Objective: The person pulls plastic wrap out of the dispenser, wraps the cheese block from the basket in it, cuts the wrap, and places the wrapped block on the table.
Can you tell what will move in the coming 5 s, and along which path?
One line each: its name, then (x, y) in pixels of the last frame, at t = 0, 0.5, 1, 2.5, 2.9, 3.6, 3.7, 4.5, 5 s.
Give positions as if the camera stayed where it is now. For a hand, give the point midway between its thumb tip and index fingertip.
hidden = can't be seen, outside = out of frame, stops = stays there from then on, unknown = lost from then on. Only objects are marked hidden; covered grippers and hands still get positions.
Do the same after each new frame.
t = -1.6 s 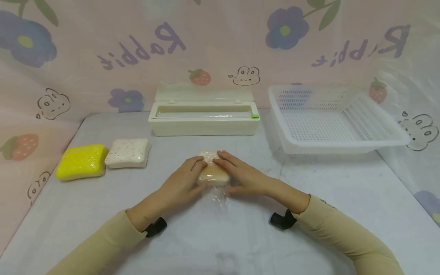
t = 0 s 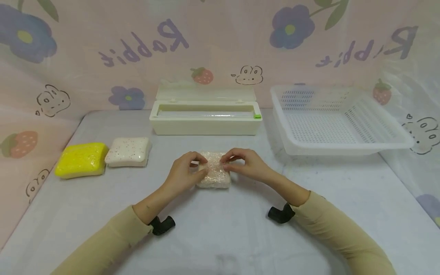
plastic-wrapped pale cheese block: (214, 170) (214, 170) (215, 169) (213, 168) (213, 169) (206, 165) (205, 165) (200, 160) (185, 153)
left hand: (208, 168) (206, 166) (213, 182) (221, 184) (217, 178) (197, 160) (195, 159) (187, 153) (170, 148)
right hand: (224, 166) (227, 165) (230, 175) (223, 157) (222, 159) (221, 150) (221, 149) (213, 152) (202, 146)

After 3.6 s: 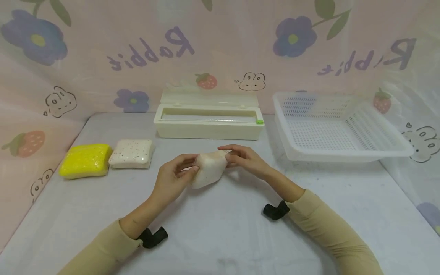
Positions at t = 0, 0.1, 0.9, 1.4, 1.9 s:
plastic-wrapped pale cheese block: (209, 169) (208, 168) (203, 163) (188, 156) hidden
left hand: (200, 164) (198, 162) (190, 156) (174, 151) unknown
right hand: (224, 154) (224, 153) (216, 155) (205, 149) unknown

